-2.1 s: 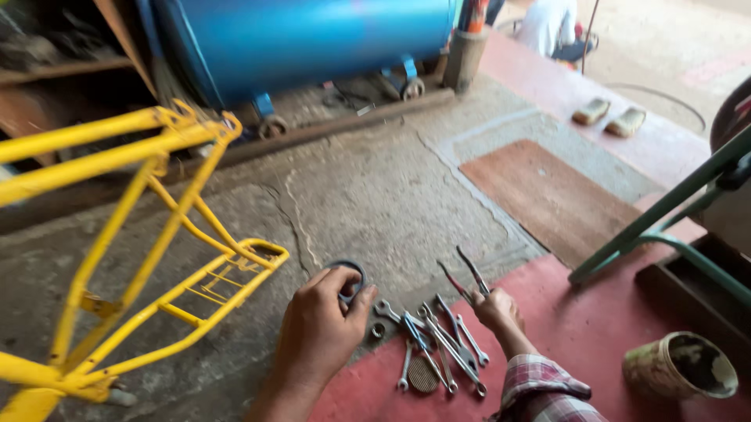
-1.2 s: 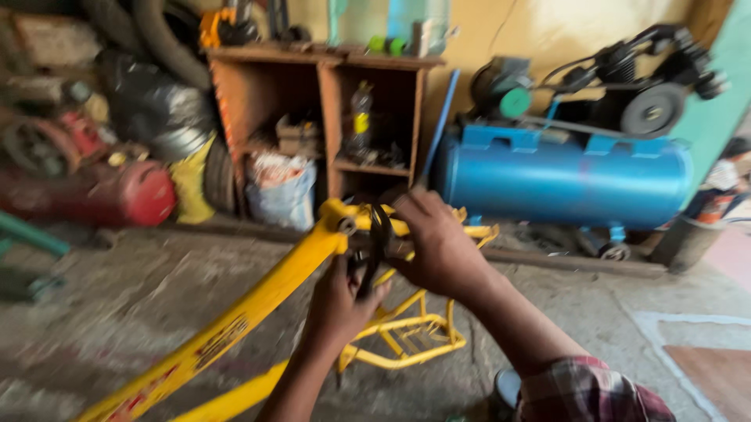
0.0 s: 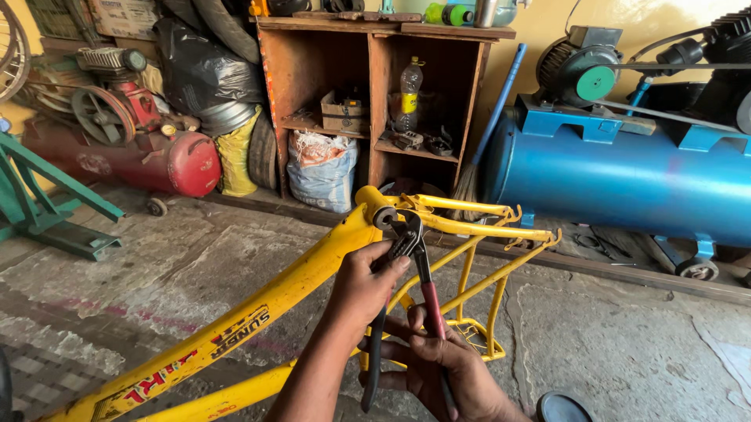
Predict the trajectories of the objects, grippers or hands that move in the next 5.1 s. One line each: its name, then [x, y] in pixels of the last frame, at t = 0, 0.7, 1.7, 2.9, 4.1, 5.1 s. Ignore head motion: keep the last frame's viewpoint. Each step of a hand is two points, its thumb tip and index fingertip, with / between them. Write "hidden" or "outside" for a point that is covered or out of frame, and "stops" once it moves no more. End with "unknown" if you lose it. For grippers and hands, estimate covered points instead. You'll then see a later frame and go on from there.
red and black handled slip-joint pliers: [417, 281] [422, 270] [399, 273] [391, 276] [396, 270] [410, 267]
left hand: [410, 260]/[407, 258] [413, 292]/[394, 279] [395, 260]/[387, 244] [361, 239]/[364, 268] [379, 238]/[369, 270] [439, 289]/[398, 276]
right hand: [416, 340]/[409, 320] [417, 337]/[409, 331] [396, 301]/[357, 290] [400, 277]/[352, 262] [380, 291]/[372, 274] [393, 333]/[384, 324]

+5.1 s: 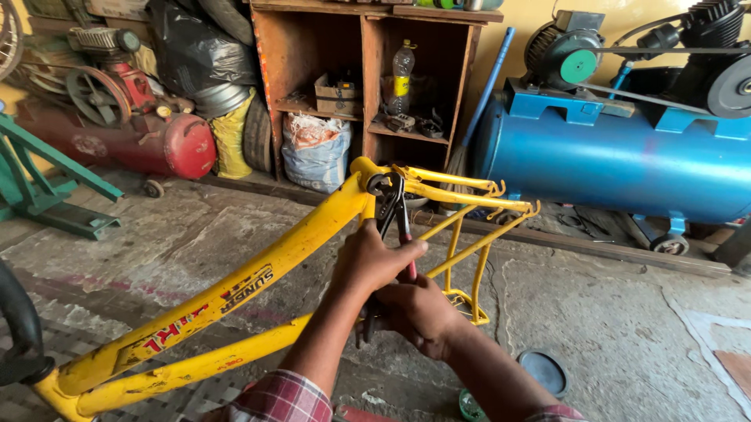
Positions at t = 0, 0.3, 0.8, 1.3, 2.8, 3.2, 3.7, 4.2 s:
red and black handled slip-joint pliers: [397, 229] [399, 232] [411, 227] [410, 239] stops
left hand: [423, 248]/[386, 238] [421, 246]/[406, 245] [421, 225]/[409, 216] [416, 216]/[410, 218] [412, 214]/[408, 210] [406, 214]/[399, 204] [412, 210]/[403, 202] [409, 210]/[407, 204]
right hand: [380, 289]/[372, 282] [399, 297]/[392, 276] [448, 265]/[449, 234] [420, 284]/[405, 270] [422, 282]/[402, 267] [415, 279]/[390, 268] [408, 287]/[388, 270] [414, 282]/[391, 266]

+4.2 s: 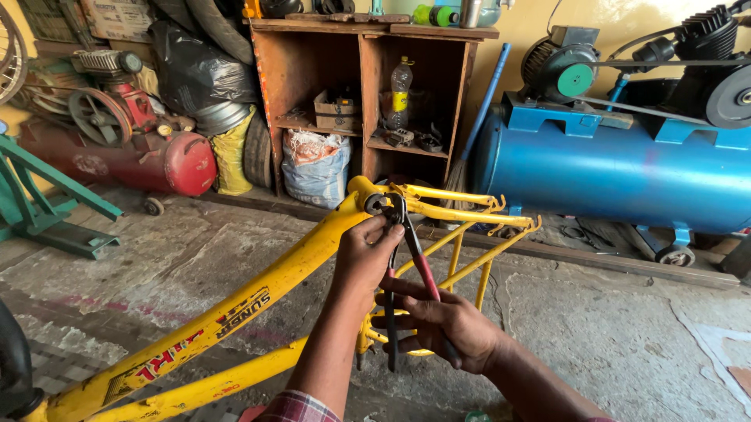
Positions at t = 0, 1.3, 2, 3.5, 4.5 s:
right hand: [408, 300]/[386, 283] [409, 306]/[383, 279] [403, 307]/[382, 279] [410, 305]/[399, 270] [410, 305]/[398, 265]

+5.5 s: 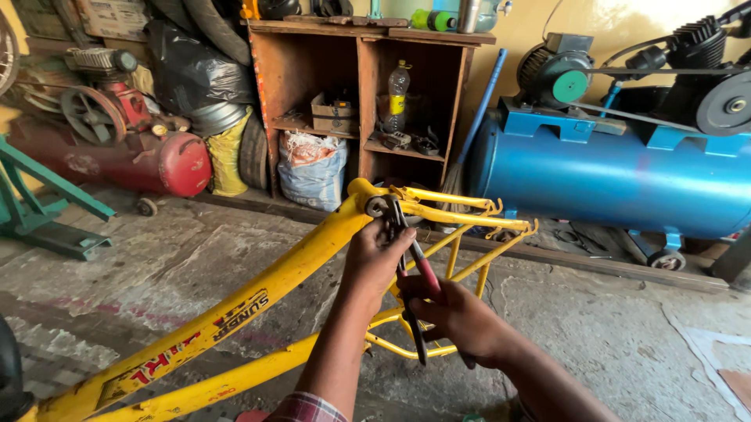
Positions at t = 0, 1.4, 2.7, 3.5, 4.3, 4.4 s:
left hand: [413, 233]/[407, 231] [406, 239]/[401, 231] [406, 235]/[401, 232] [405, 254]/[398, 239] [389, 248]/[383, 223] [384, 248]/[382, 222]
right hand: [415, 306]/[404, 285] [426, 303]/[428, 270] [410, 298]/[393, 287] [433, 314]/[435, 278] [405, 290]/[371, 269] [400, 289]/[377, 264]

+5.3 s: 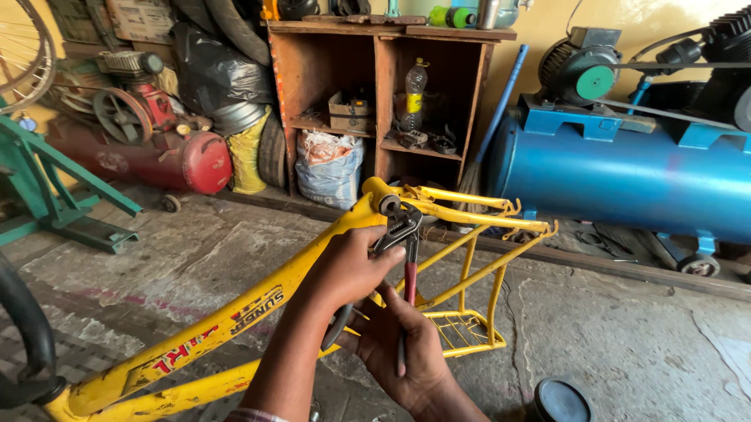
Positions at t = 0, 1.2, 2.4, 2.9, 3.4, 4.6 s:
red and black handled slip-joint pliers: [399, 258] [401, 253] [436, 234] [432, 259] [428, 262] [428, 268]
round metal bottom bracket cup: [388, 205] [397, 209] hidden [404, 204] [404, 204] [403, 222]
left hand: [400, 253]/[389, 238] [411, 288]/[379, 277] [407, 239]/[399, 224] [424, 234]/[424, 232] [426, 238]/[431, 228] [428, 235]/[424, 232]
right hand: [392, 290]/[359, 275] [382, 273]/[358, 276] [465, 290]/[472, 245] [430, 316]/[399, 287] [422, 307]/[390, 280] [466, 340]/[446, 308]

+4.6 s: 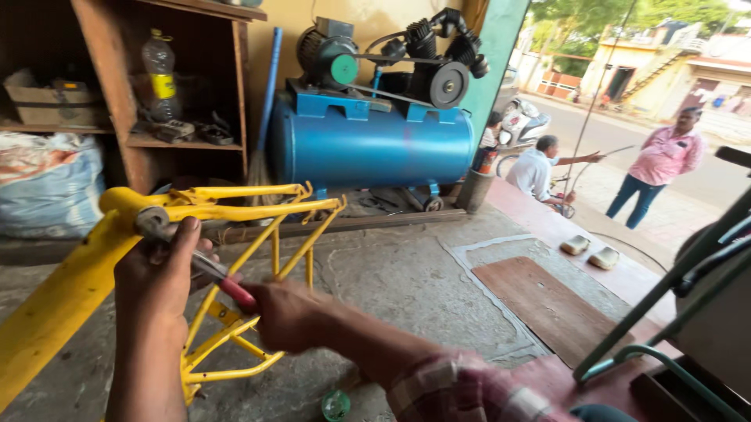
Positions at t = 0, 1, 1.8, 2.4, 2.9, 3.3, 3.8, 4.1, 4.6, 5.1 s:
red and black handled slip-joint pliers: [205, 264] [232, 244] [191, 265] [191, 250] [172, 247] [185, 255] [184, 253] [184, 255] [184, 247] [175, 246]
round metal bottom bracket cup: [150, 220] [143, 199] [143, 199] [143, 199] [143, 199] [143, 199] [143, 199] [143, 199] [144, 201] [131, 202]
left hand: [193, 227]/[189, 226] [195, 235]/[183, 227] [176, 238]/[164, 212] [189, 238]/[159, 223] [185, 244]/[169, 242] [204, 246]/[167, 229] [196, 244]/[184, 240] [198, 244]/[186, 243] [232, 259]/[135, 232] [226, 239]/[151, 242]
right hand: [269, 321]/[241, 298] [241, 297]/[217, 275] [192, 303]/[149, 284] [192, 281]/[131, 288] [157, 334]/[119, 314] [174, 316]/[146, 295] [171, 305]/[133, 295] [170, 306]/[138, 304] [158, 335]/[134, 332] [182, 337]/[169, 333]

